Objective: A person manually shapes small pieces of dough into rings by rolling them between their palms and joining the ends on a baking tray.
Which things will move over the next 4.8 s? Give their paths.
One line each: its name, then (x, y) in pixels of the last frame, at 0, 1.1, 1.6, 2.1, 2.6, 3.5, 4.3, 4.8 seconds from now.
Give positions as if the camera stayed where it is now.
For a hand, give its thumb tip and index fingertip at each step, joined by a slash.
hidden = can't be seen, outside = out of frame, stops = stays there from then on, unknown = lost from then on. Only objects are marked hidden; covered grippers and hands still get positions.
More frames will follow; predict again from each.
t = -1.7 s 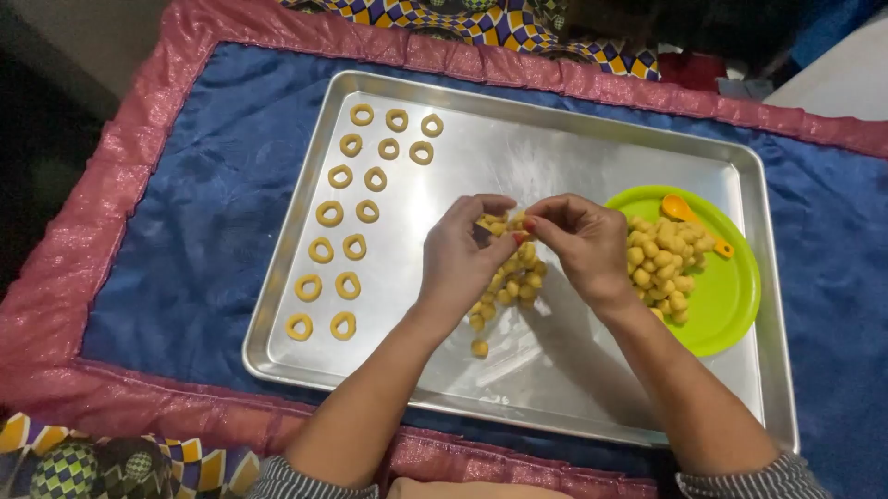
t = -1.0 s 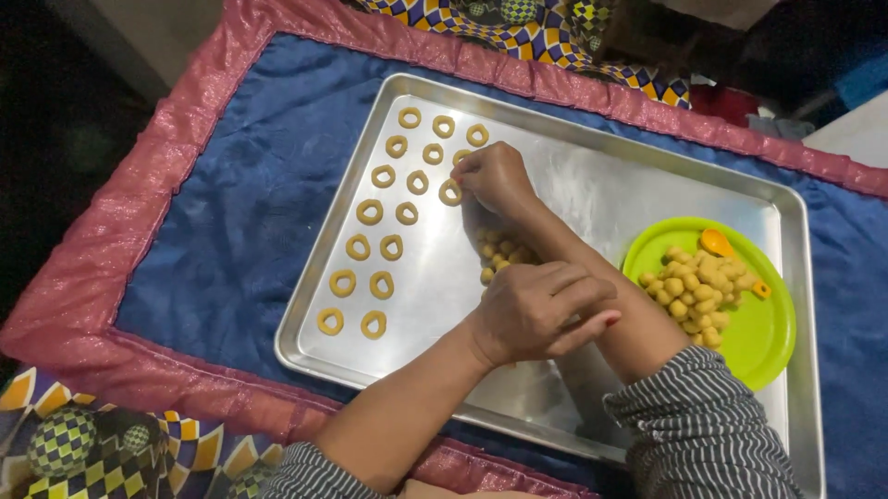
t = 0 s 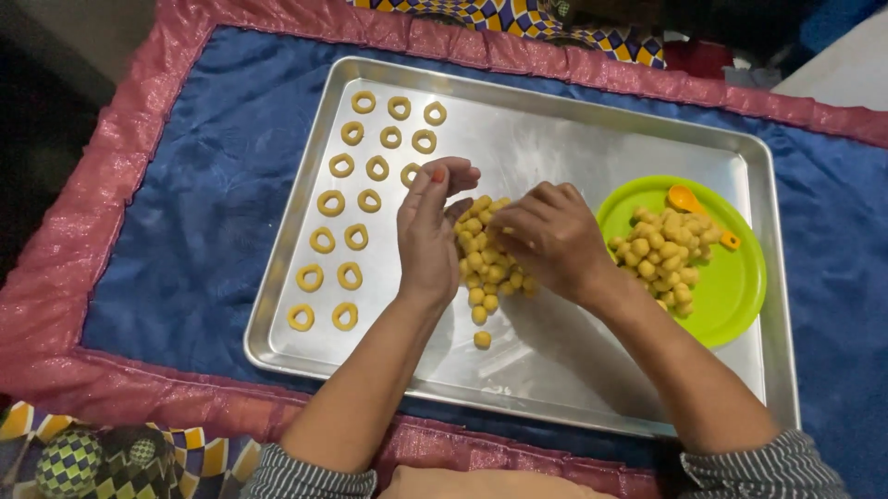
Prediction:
yellow dough piece: hidden (465, 239) hidden hidden hidden (481, 232) (489, 226) (494, 222)
left hand: (438, 170)/(467, 165) (403, 165)/(474, 151) (392, 174)/(501, 143) (387, 175)/(493, 139) (387, 178)/(494, 144) (393, 171)/(500, 145) (397, 164)/(495, 146) (402, 159)/(511, 144)
right hand: (496, 230)/(488, 221) (494, 314)/(472, 232) (462, 319)/(488, 194) (447, 343)/(456, 217) (444, 367)/(438, 253) (468, 302)/(485, 185) (444, 365)/(440, 247) (503, 275)/(529, 160)

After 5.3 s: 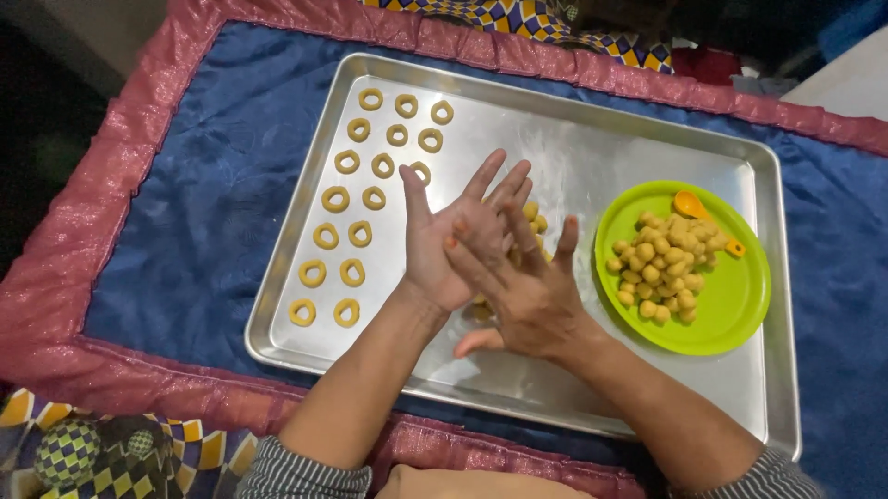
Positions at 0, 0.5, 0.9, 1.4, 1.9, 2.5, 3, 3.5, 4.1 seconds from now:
yellow dough piece: (486, 229) (475, 227) (466, 239) (472, 256) (469, 255) (467, 243) (471, 236) (462, 238) hidden
right hand: (450, 356)/(447, 244) (466, 329)/(478, 210) (460, 341)/(469, 222) (467, 336)/(475, 213) (452, 350)/(467, 225) (449, 358)/(472, 221) (453, 335)/(476, 208) (449, 332)/(464, 212) (446, 373)/(444, 252)

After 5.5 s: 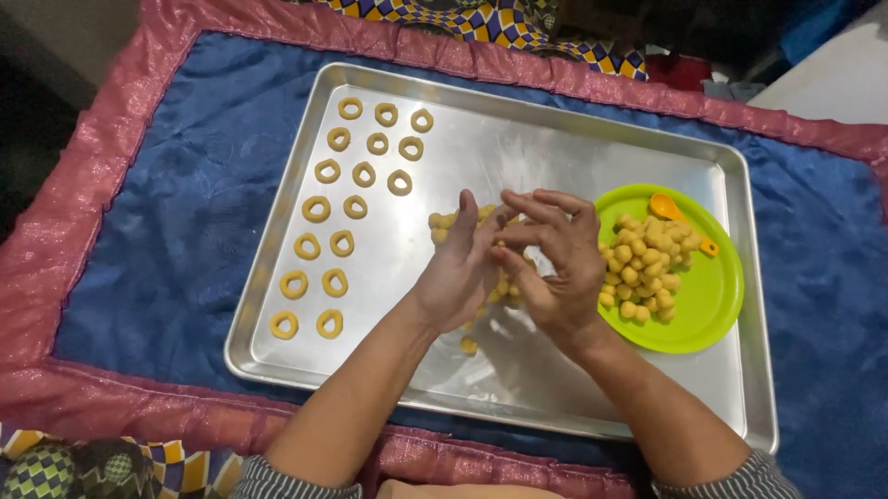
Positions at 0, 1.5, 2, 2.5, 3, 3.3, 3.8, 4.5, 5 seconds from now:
yellow dough piece: (499, 244) (514, 232) (505, 221) (382, 224) (386, 215) stops
yellow dough piece: hidden hidden hidden hidden hidden hidden (482, 192) (449, 260) (454, 252)
left hand: (453, 192)/(539, 198) (497, 227)/(506, 218) (502, 223)/(499, 202) (549, 286)/(561, 271) (547, 286)/(552, 263) (586, 352)/(579, 310) (403, 231)/(448, 165) (364, 196)/(475, 151) (374, 189)/(484, 151)
right hand: (489, 253)/(494, 237) (526, 217)/(519, 207) (510, 213)/(513, 202) (386, 215)/(385, 208) (411, 207)/(403, 196) (440, 227)/(433, 226) (477, 198)/(479, 178) (428, 360)/(445, 236) (438, 362)/(450, 233)

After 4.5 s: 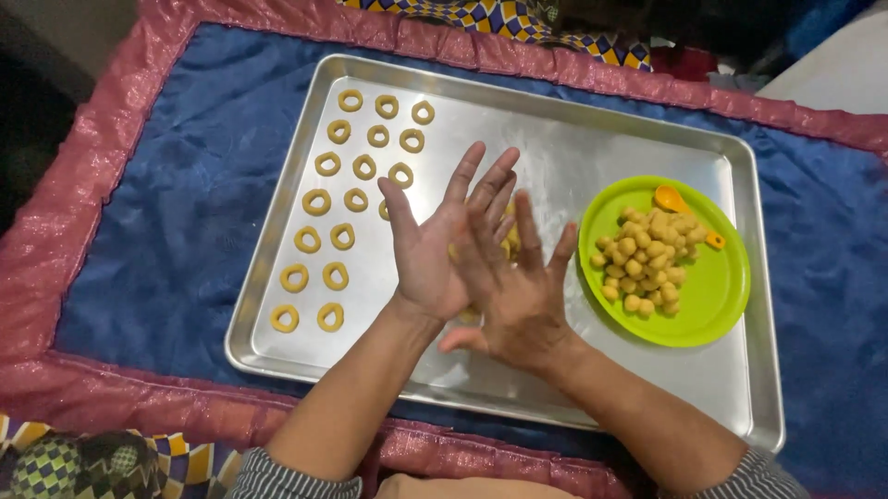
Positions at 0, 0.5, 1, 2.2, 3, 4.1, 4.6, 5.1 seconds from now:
yellow dough piece: (455, 251) (461, 244) (463, 236) hidden (464, 229) hidden (485, 248) (486, 247)
left hand: (368, 185)/(482, 140) (379, 179)/(491, 140) (387, 174)/(501, 144) (403, 171)/(519, 165) (399, 170)/(505, 158) (403, 170)/(508, 160) (405, 168)/(527, 164) (403, 171)/(501, 157)
right hand: (434, 353)/(452, 227) (444, 355)/(456, 224) (445, 334)/(467, 208) (450, 342)/(468, 217) (452, 329)/(471, 207) (439, 350)/(455, 227) (489, 309)/(522, 181) (435, 371)/(435, 254)

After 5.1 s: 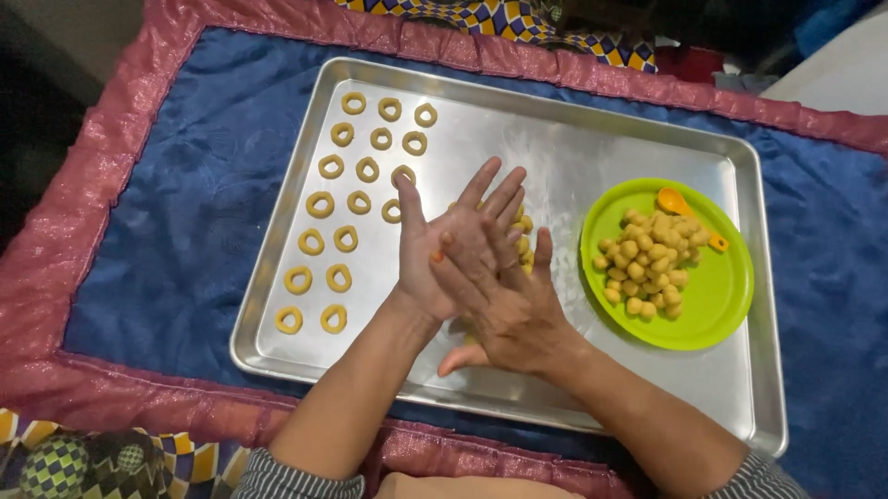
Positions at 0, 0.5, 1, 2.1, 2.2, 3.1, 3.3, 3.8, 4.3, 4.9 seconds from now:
yellow dough piece: (481, 252) (481, 251) (481, 250) (466, 237) (465, 236) (520, 233) (532, 220) (497, 218) (520, 226) (511, 236)
left hand: (401, 176)/(498, 162) (401, 173)/(498, 163) (402, 173)/(517, 163) (403, 170)/(508, 157) (402, 170)/(516, 161) (492, 195)/(542, 208) (539, 229)/(535, 220) (493, 193)/(486, 182) (512, 218)/(511, 204) (508, 230)/(519, 213)
right hand: (433, 375)/(432, 259) (436, 394)/(429, 268) (481, 314)/(500, 189) (434, 367)/(432, 251) (456, 325)/(468, 207) (516, 237)/(521, 224) (563, 211)/(535, 199) (518, 228)/(520, 215) (533, 213)/(536, 198) (512, 224)/(517, 214)

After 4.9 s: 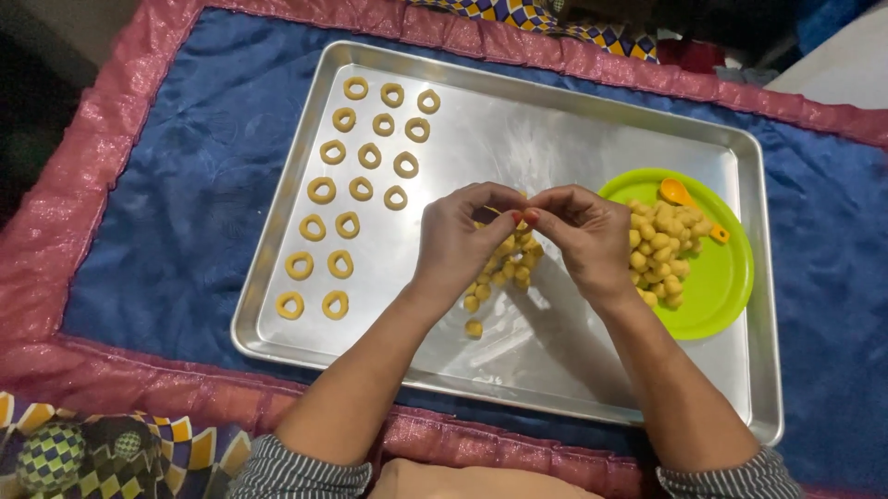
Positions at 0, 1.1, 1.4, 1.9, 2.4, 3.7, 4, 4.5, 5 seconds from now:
yellow dough piece: (523, 222) (381, 233) stops
yellow dough piece: hidden hidden hidden hidden (455, 236) hidden hidden (494, 223) hidden
left hand: (516, 218)/(527, 201) (551, 275)/(582, 273) (430, 175)/(440, 153) (450, 168)/(462, 151) (371, 172)/(473, 126) (382, 158)/(492, 121) (390, 159)/(498, 129) (396, 161)/(516, 137) (395, 168)/(495, 137)
right hand: (519, 213)/(525, 202) (395, 220)/(384, 212) (480, 186)/(473, 185) (486, 265)/(488, 251) (454, 327)/(459, 252) (444, 348)/(436, 228) (440, 329)/(452, 210) (474, 286)/(516, 161) (439, 369)/(431, 245)

